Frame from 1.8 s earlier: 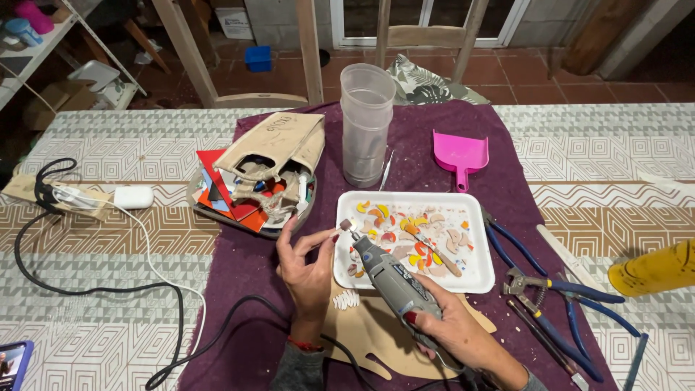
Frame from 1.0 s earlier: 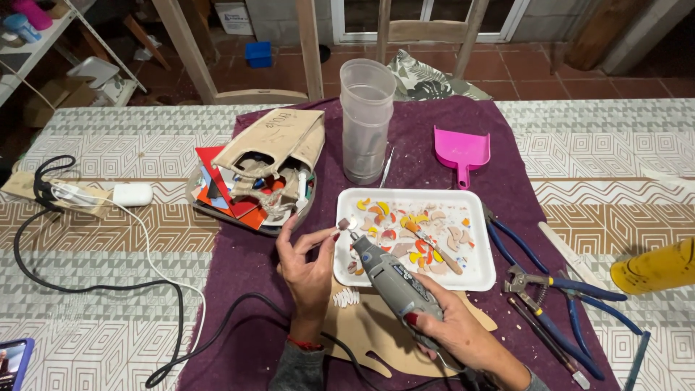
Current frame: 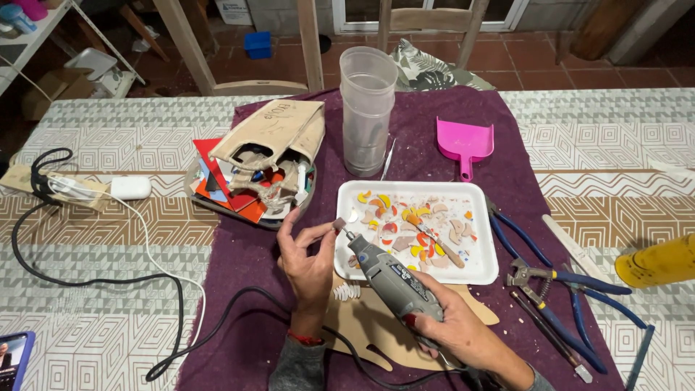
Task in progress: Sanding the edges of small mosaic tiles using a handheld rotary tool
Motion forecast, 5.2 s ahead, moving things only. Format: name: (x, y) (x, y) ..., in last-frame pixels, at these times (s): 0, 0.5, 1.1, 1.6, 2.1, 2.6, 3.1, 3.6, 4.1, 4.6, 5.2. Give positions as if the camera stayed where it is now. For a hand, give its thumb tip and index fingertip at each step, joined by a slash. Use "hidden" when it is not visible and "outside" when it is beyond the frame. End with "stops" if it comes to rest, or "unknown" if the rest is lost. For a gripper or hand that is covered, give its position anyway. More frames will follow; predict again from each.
gray corded rotary tool: (399, 290) (403, 285) (398, 290) (401, 288) (400, 290) (403, 282) (409, 279) (405, 285) stops
left hand: (331, 228)/(298, 209) (333, 229)/(298, 213) (333, 229)/(299, 210) (334, 230)/(300, 208) (333, 230)/(300, 209) (333, 230)/(302, 211) (337, 234)/(335, 222) stops
right hand: (408, 318)/(401, 272) (413, 313)/(407, 271) (407, 320)/(400, 271) (409, 315)/(401, 270) (409, 316)/(400, 272) (413, 310)/(409, 265) (420, 306)/(417, 265) (414, 312)/(407, 270) (415, 310)/(408, 269) (413, 312)/(407, 268) (416, 317)/(403, 271)

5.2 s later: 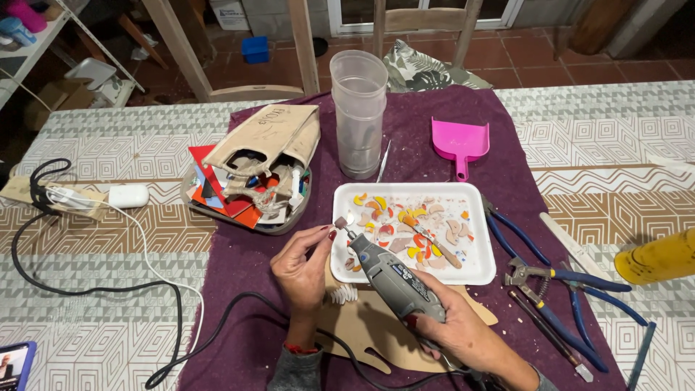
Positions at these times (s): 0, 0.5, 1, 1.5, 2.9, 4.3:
left hand: (331, 234)/(329, 229) (332, 234)/(330, 228) (329, 234)/(329, 226) (334, 234)/(333, 227) (331, 232)/(329, 227) (332, 236)/(308, 238)

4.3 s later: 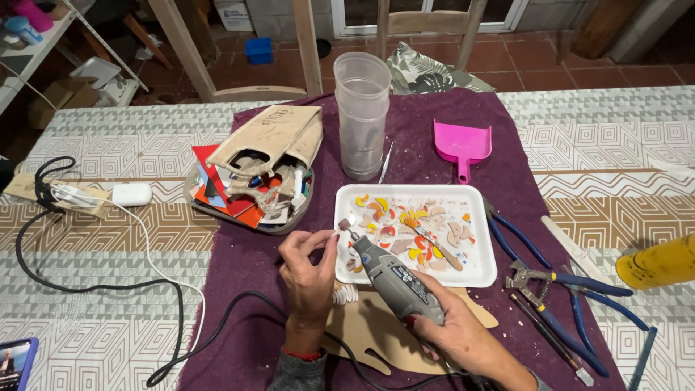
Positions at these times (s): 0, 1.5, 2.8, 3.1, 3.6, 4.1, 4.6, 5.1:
gray corded rotary tool: (400, 290) (398, 294) (413, 277) (410, 282) (405, 288) stops
small red and white curved tile: (337, 232) (336, 232) (330, 231) (315, 230) (333, 230) (339, 230) stops
left hand: (334, 238)/(310, 239) (334, 238)/(311, 238) (329, 236)/(322, 228) (315, 232)/(306, 227) (336, 238)/(319, 227) (337, 237)/(311, 238) stops
right hand: (408, 318)/(401, 270) (410, 327)/(399, 275) (423, 305)/(420, 263) (419, 310)/(413, 267) (411, 316)/(407, 269) (406, 321)/(399, 277) stops

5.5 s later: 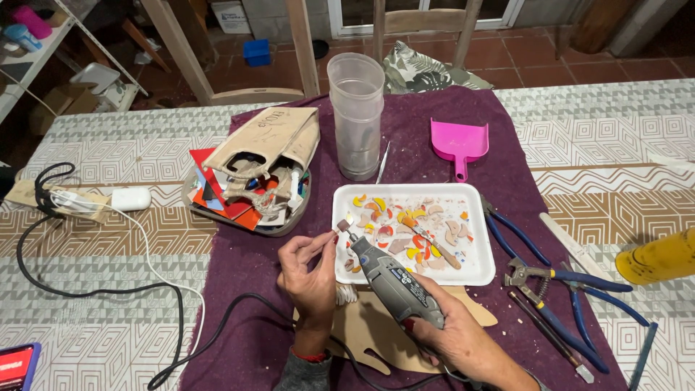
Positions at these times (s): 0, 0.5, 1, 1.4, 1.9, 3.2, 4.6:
left hand: (334, 238)/(313, 243) (333, 238)/(311, 244) (334, 238)/(312, 244) (334, 239)/(312, 244) (336, 240)/(311, 244) (337, 238)/(336, 235) (334, 241)/(308, 247)

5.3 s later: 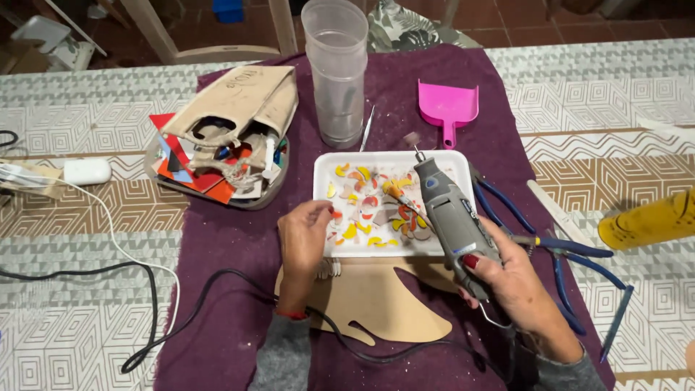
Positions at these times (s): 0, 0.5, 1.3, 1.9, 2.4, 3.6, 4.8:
gray corded rotary tool: (454, 223) (454, 220) (400, 257) (391, 268) stops
left hand: (326, 212)/(332, 203) (341, 199)/(343, 195) (325, 206)/(331, 202) (319, 218)/(317, 209) (327, 219)/(308, 215) (329, 220)/(305, 218) (323, 219)/(322, 213)
right hand: (474, 261)/(472, 214) (471, 252)/(465, 210) (414, 284)/(405, 239) (400, 293)/(391, 252) (397, 297)/(392, 252) (399, 295)/(396, 251) (398, 299)/(391, 254)

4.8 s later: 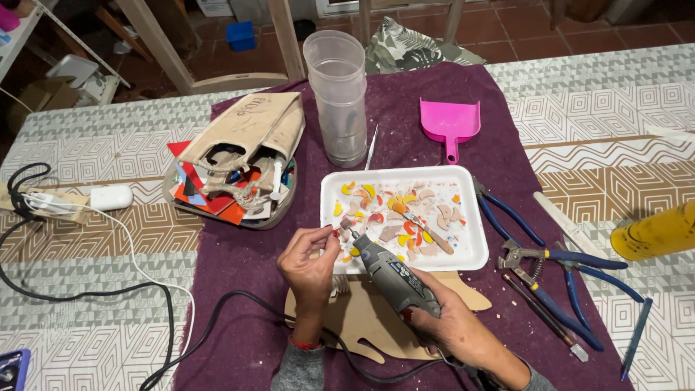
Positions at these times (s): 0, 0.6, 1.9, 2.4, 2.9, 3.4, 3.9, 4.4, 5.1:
gray corded rotary tool: (397, 282) (397, 283) (397, 285) (397, 286) (403, 280) (398, 285) (398, 284) (398, 284) (411, 273)
left hand: (333, 234)/(332, 228) (334, 234)/(334, 228) (337, 237)/(312, 223) (337, 236)/(311, 225) (341, 237)/(315, 225) (338, 237)/(315, 226) (338, 237)/(316, 226) (339, 237)/(317, 226) (331, 238)/(328, 227)
right hand: (407, 313)/(400, 268) (405, 313)/(399, 268) (404, 316)/(398, 270) (405, 317)/(399, 272) (409, 310)/(405, 266) (409, 320)/(398, 272) (404, 316)/(398, 269) (403, 317)/(397, 272) (421, 303)/(413, 262)

